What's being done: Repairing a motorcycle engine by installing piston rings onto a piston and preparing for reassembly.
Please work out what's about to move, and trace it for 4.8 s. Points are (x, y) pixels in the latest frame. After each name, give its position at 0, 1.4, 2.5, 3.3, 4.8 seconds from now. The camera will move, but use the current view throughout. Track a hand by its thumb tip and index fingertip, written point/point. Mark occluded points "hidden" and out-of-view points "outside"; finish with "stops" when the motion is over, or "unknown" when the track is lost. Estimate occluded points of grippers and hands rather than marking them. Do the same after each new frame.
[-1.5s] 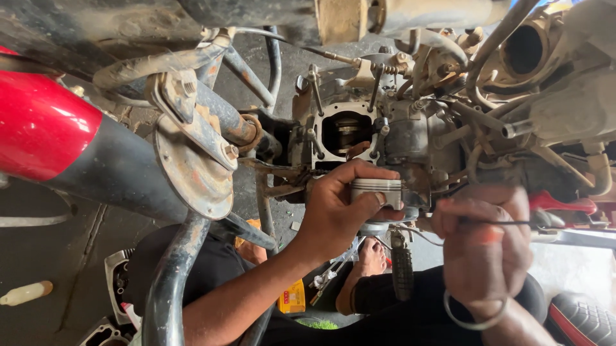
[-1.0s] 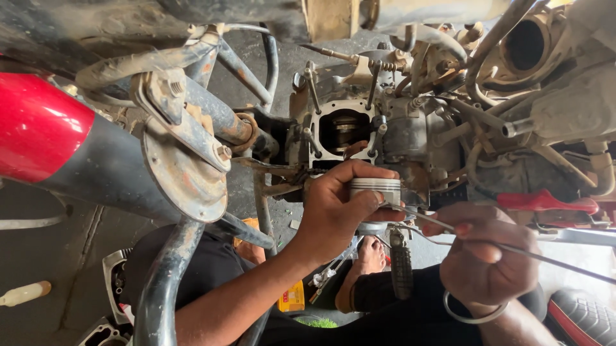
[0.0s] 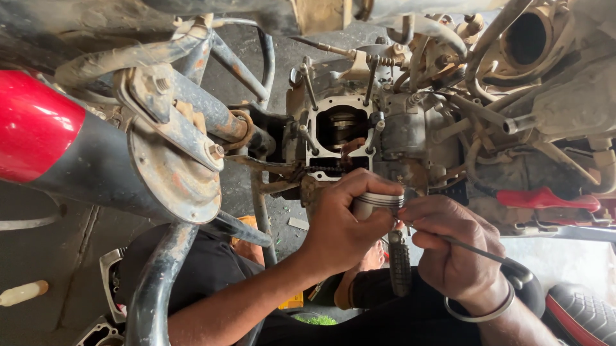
thin metal rod with hooked end: (469, 248) (489, 273) (460, 228) (494, 270) (389, 252)
left hand: (388, 214)/(396, 195) (384, 203)/(396, 191) (393, 212)/(405, 199) (387, 202)/(401, 192) (384, 198)/(398, 184)
right hand: (418, 221)/(430, 215) (428, 241)/(440, 222) (424, 208)/(422, 210) (436, 239)/(445, 221) (401, 208)/(400, 200)

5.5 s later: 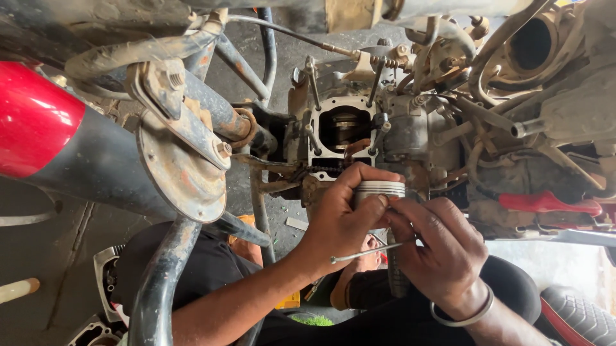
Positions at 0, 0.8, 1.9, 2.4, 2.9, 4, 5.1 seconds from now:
thin metal rod with hooked end: (378, 250) (378, 248) (378, 264) (389, 268) (381, 266) (495, 276) (495, 268)
left hand: (382, 201)/(394, 184) (378, 201)/(405, 181) (385, 199)/(402, 187) (391, 201)/(407, 186) (385, 200)/(401, 190) (376, 194)/(389, 179) (388, 204)/(401, 192)
right hand: (402, 212)/(398, 199) (405, 211)/(406, 197) (403, 216)/(402, 200) (404, 217)/(407, 199) (404, 216)/(403, 199) (496, 271)/(442, 220) (410, 214)/(428, 212)

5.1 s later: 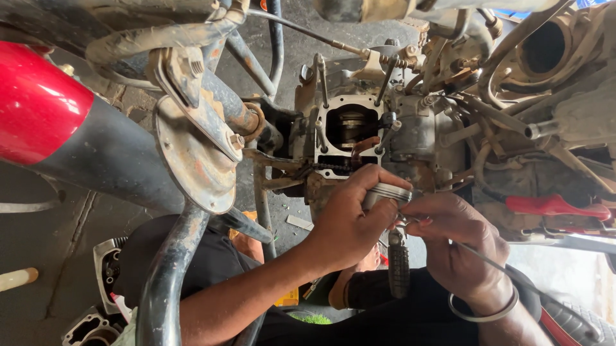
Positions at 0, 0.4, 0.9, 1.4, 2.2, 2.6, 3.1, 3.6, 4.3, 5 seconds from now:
thin metal rod with hooked end: (501, 268) (506, 243) (501, 244) (497, 255) (521, 227) (441, 249) (401, 271) (402, 269) (406, 283) (427, 287)
left hand: (393, 202)/(406, 191) (391, 212)/(407, 199) (390, 205)/(406, 196) (394, 205)/(410, 197) (398, 200)/(410, 188) (395, 197)/(407, 176) (382, 196)/(404, 165) (404, 218)/(404, 183) (398, 218)/(402, 187) (407, 219)/(413, 184)
right hand: (415, 213)/(435, 211) (412, 211)/(433, 211) (415, 205)/(430, 207) (414, 209)/(428, 212) (458, 214)/(463, 204) (407, 198)/(415, 189) (407, 204)/(411, 191) (429, 212)/(416, 200) (413, 214)/(409, 203) (414, 205)/(425, 199)

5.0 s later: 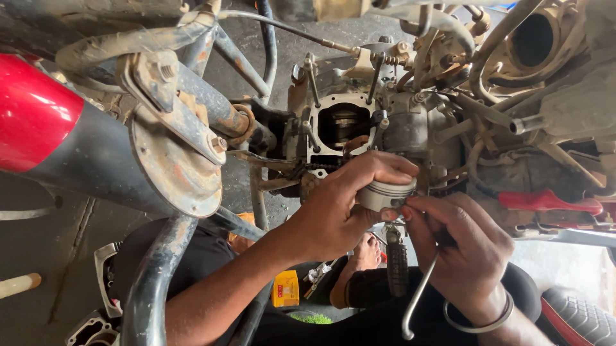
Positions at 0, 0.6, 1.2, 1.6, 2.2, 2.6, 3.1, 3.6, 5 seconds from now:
silver piston: (387, 194) (393, 212) (397, 212) (392, 200) (387, 183) (392, 192) stops
thin metal rod with hooked end: (422, 286) (446, 227) (468, 177) (463, 173) (464, 208) (486, 198) (454, 202) (439, 187) (433, 175)
left hand: (401, 218)/(406, 184) (399, 236)/(409, 210) (405, 241)/(412, 210) (402, 222)/(417, 177) (402, 208)/(396, 161) (388, 209)/(405, 173) (388, 206)/(403, 171) (379, 198)/(409, 157) (375, 187)/(405, 166)
right hand: (409, 204)/(419, 198) (406, 226)/(428, 220) (414, 228)/(429, 218) (417, 216)/(422, 206) (418, 207)/(430, 192) (419, 203)/(422, 193) (419, 201)/(425, 198) (423, 207)/(427, 202) (416, 206)/(413, 202)

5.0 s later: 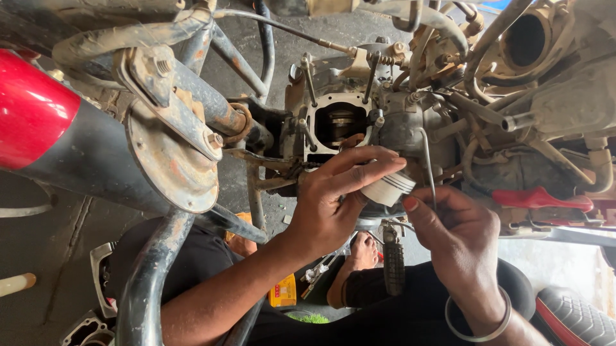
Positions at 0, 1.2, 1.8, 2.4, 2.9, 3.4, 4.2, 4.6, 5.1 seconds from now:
thin metal rod with hooked end: (429, 173) (409, 194) (410, 194) (419, 191) (429, 197) (419, 198) (446, 188) (435, 189) (426, 192)
left hand: (371, 184)/(401, 163) (396, 208)/(396, 165) (402, 219)/(400, 178) (400, 220)/(399, 179) (399, 222)/(398, 183) (401, 222)/(403, 178) (397, 221)/(396, 182) (392, 218)/(385, 187) (384, 210)/(378, 178)
right hand: (412, 204)/(410, 200) (419, 194)/(426, 192) (420, 197)/(425, 190) (410, 202)/(426, 192) (413, 206)/(425, 197) (418, 205)/(430, 196) (417, 209)/(432, 200) (406, 213)/(427, 202) (411, 215)/(417, 205)

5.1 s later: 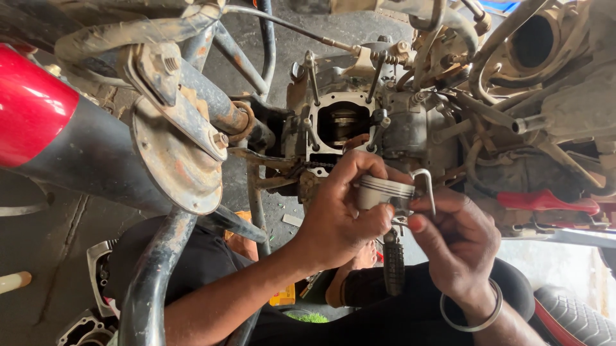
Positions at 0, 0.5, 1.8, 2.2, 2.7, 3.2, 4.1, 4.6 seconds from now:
silver piston: (385, 195) (377, 192) (390, 208) (394, 209) stops
thin metal rod with hooked end: (430, 194) (509, 241) (451, 307) (447, 309) (513, 269) (514, 278) (497, 282) (488, 293)
left hand: (389, 212)/(383, 179) (386, 205)/(379, 176) (400, 227)/(403, 187) (409, 231)/(412, 190) (395, 223)/(395, 189) (397, 221)/(396, 190) (401, 226)/(397, 192) (400, 220)/(399, 189)
right hand: (415, 217)/(420, 207) (474, 237)/(450, 219) (415, 271)/(424, 247) (409, 267)/(423, 247) (496, 257)/(506, 247) (478, 255)/(495, 242) (439, 246)/(486, 257) (430, 250)/(481, 270)

